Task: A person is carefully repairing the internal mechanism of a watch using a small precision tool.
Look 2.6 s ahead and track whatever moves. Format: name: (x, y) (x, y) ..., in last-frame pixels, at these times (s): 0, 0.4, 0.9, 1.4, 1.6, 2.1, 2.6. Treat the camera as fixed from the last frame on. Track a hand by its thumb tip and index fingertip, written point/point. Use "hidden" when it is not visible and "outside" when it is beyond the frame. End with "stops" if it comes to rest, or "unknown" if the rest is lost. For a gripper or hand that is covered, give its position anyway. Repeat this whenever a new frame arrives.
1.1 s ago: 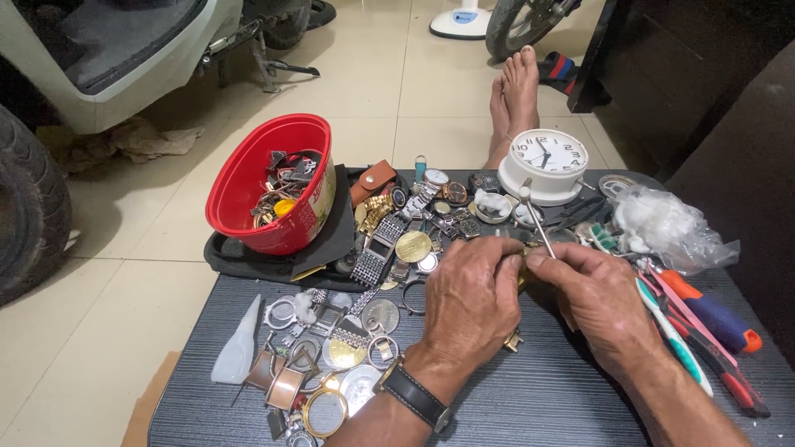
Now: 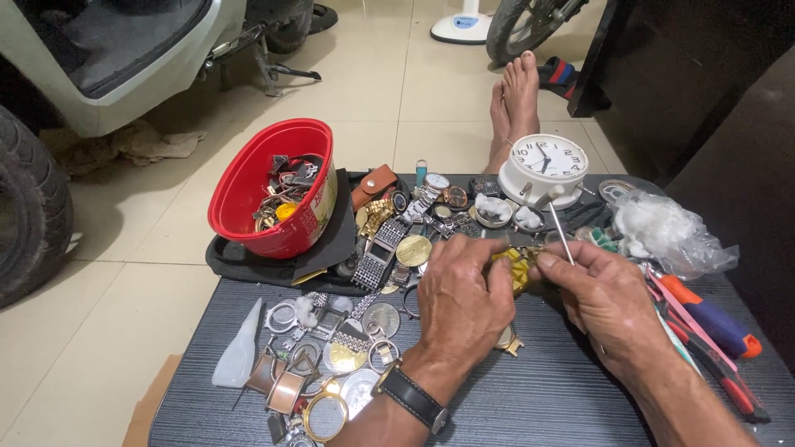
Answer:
thin metal precision tool: (560, 232) (549, 243) (543, 244) stops
left hand: (500, 261)/(503, 248) (514, 273)/(523, 248) (491, 268)/(494, 271) (495, 260)/(489, 262) (481, 253)/(480, 256) (492, 262)/(493, 263) (485, 235)/(479, 241)
right hand: (546, 263)/(537, 255) (536, 277)/(527, 269) (526, 278)/(525, 275) stops

